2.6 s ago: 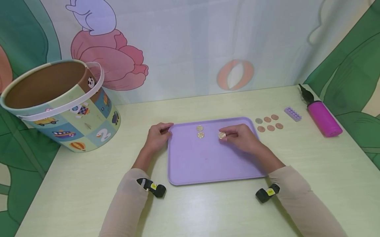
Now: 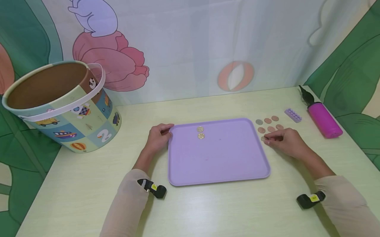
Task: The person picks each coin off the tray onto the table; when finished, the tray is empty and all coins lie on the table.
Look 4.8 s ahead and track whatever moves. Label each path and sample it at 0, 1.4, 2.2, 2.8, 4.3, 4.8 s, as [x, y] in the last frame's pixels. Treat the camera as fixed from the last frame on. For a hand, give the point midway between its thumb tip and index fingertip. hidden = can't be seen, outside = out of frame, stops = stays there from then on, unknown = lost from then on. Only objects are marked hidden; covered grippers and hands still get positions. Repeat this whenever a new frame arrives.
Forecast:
right hand: [260, 138] [235, 134] [204, 133] [203, 137] stops

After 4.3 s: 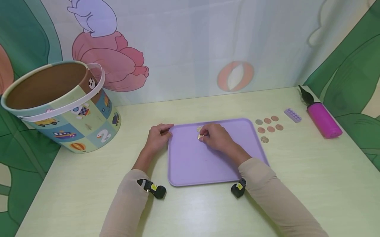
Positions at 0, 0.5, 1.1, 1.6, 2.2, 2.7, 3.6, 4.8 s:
gold coin: [201, 138] [201, 137] [202, 138] [204, 138] [212, 136] [223, 133] [247, 129] [277, 137]
right hand: [200, 136] [200, 137] [200, 138] [202, 137] [210, 135] [220, 133] [242, 130] [269, 136]

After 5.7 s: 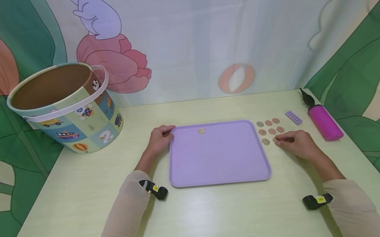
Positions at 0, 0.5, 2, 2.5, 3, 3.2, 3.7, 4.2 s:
gold coin: [201, 131] [201, 131] [201, 131] [202, 131] [202, 131] [202, 131] [203, 132] [211, 134]
right hand: [269, 139] [269, 138] [205, 131] [200, 130] [201, 131] [201, 131] [200, 132] [208, 133]

